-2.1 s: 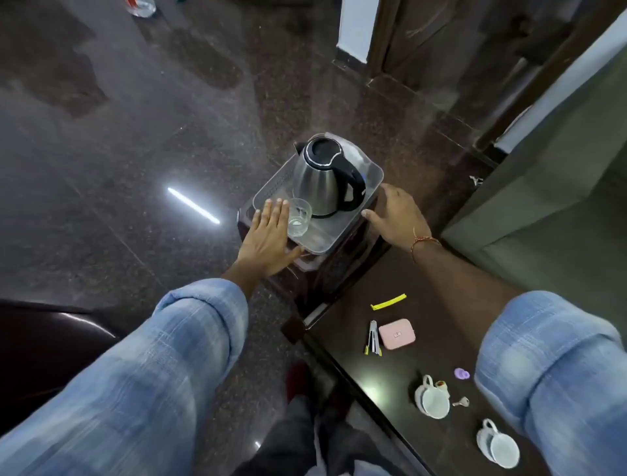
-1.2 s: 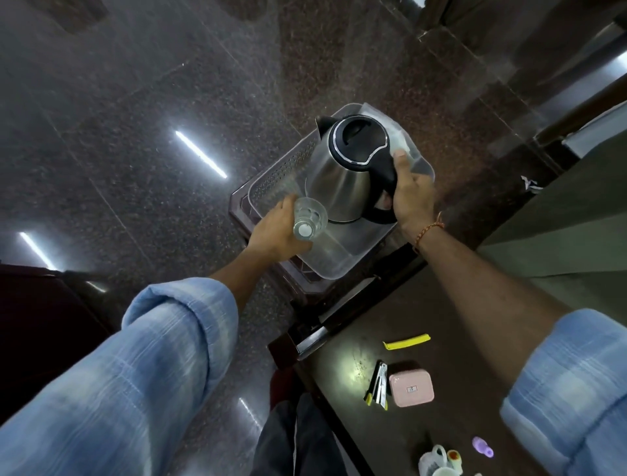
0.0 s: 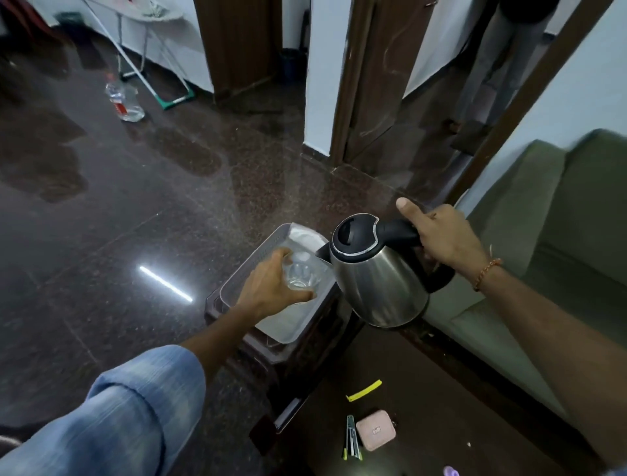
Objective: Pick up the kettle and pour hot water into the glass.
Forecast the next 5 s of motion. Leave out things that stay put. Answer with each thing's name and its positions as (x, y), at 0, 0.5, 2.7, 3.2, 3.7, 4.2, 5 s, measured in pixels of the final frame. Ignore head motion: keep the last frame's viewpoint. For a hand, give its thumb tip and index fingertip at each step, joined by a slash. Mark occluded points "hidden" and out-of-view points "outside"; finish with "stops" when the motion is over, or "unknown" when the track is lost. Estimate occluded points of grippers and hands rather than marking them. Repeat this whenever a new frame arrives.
steel electric kettle: (380, 270) (446, 295) hidden hidden (411, 296) (388, 289) (308, 273)
clear drinking glass: (301, 272) (337, 282) (327, 313) (324, 325) (318, 319) (299, 297) (237, 315)
left hand: (319, 295)/(292, 253) (351, 310)/(329, 256) (346, 344)/(324, 283) (338, 357)/(316, 291) (334, 352)/(308, 290) (318, 325)/(291, 271) (258, 337)/(230, 296)
right hand: (401, 198)/(426, 246) (404, 195)/(463, 230) unknown

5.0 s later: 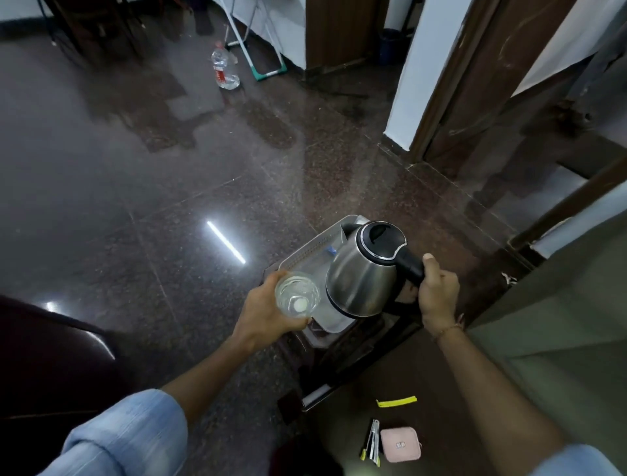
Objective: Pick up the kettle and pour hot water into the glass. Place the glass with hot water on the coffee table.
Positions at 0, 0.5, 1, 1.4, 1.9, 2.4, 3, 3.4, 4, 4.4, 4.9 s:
steel electric kettle: (369, 272) (335, 265) (332, 274) stops
clear drinking glass: (297, 296) (284, 317) (279, 323) (321, 321) (452, 398) outside outside outside outside stops
left hand: (312, 322)/(294, 277) (300, 343)/(283, 292) (295, 352)/(282, 299) (336, 361)/(329, 305) (463, 453)/(477, 393) outside outside outside outside outside outside
right hand: (427, 253)/(417, 285) (374, 258)/(363, 274) (374, 263)/(364, 279) (430, 268)/(418, 284) outside outside outside outside outside outside outside

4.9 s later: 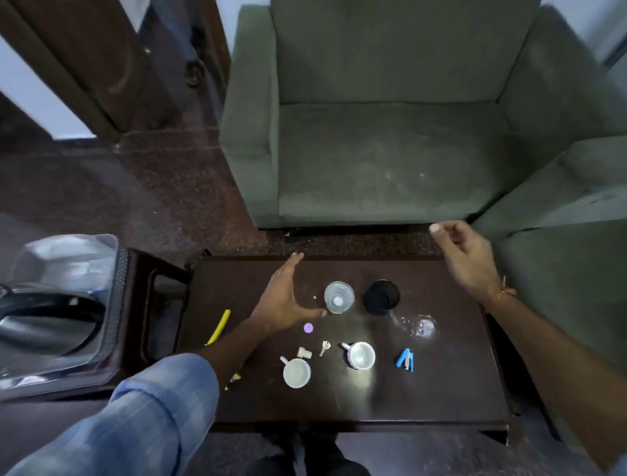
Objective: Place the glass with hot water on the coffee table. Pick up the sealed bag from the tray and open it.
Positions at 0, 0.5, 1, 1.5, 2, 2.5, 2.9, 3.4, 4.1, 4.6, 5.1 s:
clear bag with blue zipper: (67, 263) (67, 263) (67, 263) (67, 263) (67, 263) (67, 263) (79, 267) (56, 261) (16, 242) (113, 222) (217, 237)
white folded tissue: (69, 246) (69, 246) (69, 246) (69, 246) (69, 246) (69, 246) (69, 246) (61, 249) (33, 258) (103, 246) (208, 256)
left hand: (325, 313)/(299, 254) (208, 313)/(177, 255) (22, 331)/outside outside outside outside/(22, 280) (43, 295)/(57, 285) (24, 271)/(32, 272) outside (68, 208)/(78, 209) (206, 213)/(212, 214)
right hand: (433, 228)/(431, 231) (289, 244)/(308, 223) (88, 249)/(119, 227) outside/(20, 220) (26, 245)/(34, 228) (83, 267)/(92, 259) (90, 284)/(91, 282) (69, 267)/(66, 266) (27, 220)/(25, 217) (136, 206)/(128, 202) (230, 201)/(225, 196)

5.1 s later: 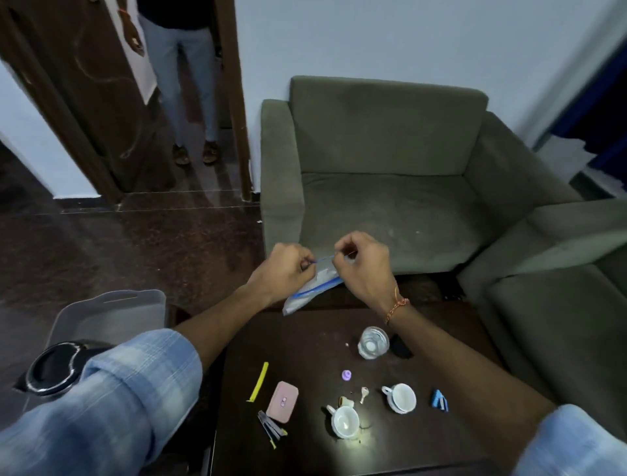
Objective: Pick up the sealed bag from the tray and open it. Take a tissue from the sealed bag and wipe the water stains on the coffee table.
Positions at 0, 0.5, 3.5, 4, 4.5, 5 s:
clear bag with blue zipper: (313, 285) (365, 302) (371, 327) (370, 317) (368, 319) (353, 331)
white folded tissue: (297, 302) (336, 320) hidden hidden (373, 316) (443, 336)
left hand: (312, 265)/(313, 265) (360, 284)/(362, 289) (328, 285)/(338, 295) (320, 283)/(330, 293) (315, 287)/(323, 302) (306, 303)/(314, 315)
right hand: (340, 255)/(337, 251) (378, 302)/(363, 303) unknown

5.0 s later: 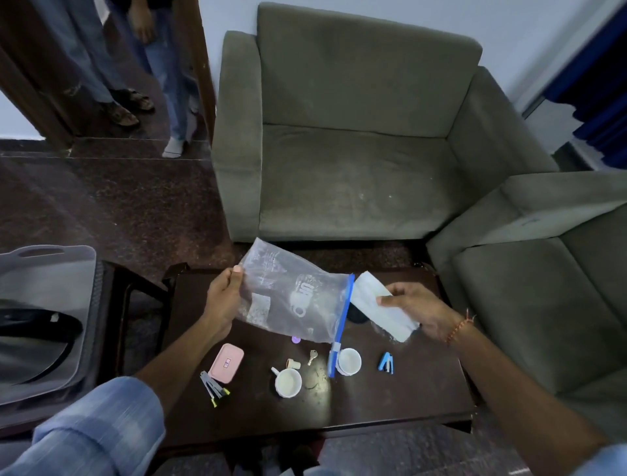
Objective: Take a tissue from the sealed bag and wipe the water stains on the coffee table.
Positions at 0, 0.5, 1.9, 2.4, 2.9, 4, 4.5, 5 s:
clear bag with blue zipper: (294, 297) (291, 325) (302, 337) (297, 316) (288, 311) (338, 334) (430, 346) (432, 332)
white folded tissue: (384, 306) (395, 302) (369, 307) hidden hidden (372, 302) stops
left hand: (239, 267)/(250, 280) (238, 299)/(246, 312) (257, 309)/(266, 321) (252, 272)/(262, 285) (265, 316)/(260, 301) (305, 302)/(313, 283) (395, 315)/(407, 314) (423, 309)/(426, 302)
right hand: (377, 305)/(379, 302) (394, 297)/(395, 294) (359, 287)/(370, 281) (305, 296)/(305, 292) (308, 283)/(309, 284) (391, 308)/(379, 308) (450, 366)/(449, 360) (433, 352)/(434, 354)

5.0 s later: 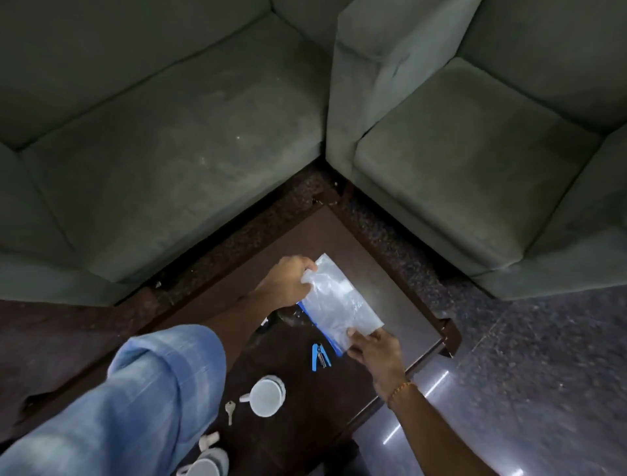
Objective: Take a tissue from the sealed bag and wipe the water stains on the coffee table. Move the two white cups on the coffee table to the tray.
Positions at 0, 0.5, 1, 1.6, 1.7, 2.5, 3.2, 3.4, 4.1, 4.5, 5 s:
clear bag with blue zipper: (338, 302) (332, 304) (332, 304) (322, 306) (322, 306) (322, 306) (322, 306) (322, 306) (322, 306) (322, 306) hidden
white cup: (207, 466) (207, 466) (207, 466) (207, 466) (207, 466) (207, 466) (215, 466) (212, 471) outside outside outside
white cup: (266, 396) (266, 396) (266, 396) (266, 396) (266, 396) (266, 396) (261, 398) (258, 401) outside outside outside
left hand: (309, 284)/(313, 268) (310, 286)/(314, 269) (313, 295)/(313, 274) (304, 305)/(316, 280) (276, 316)/(290, 290) outside/(152, 468) outside/(195, 457) outside/(192, 467) outside outside outside
right hand: (348, 330)/(353, 328) (339, 325)/(344, 333) (337, 324)/(350, 336) (337, 331)/(347, 354) (327, 340)/(336, 364) (227, 439)/(242, 389) (260, 421)/(256, 385) (253, 420)/(256, 392) outside outside outside

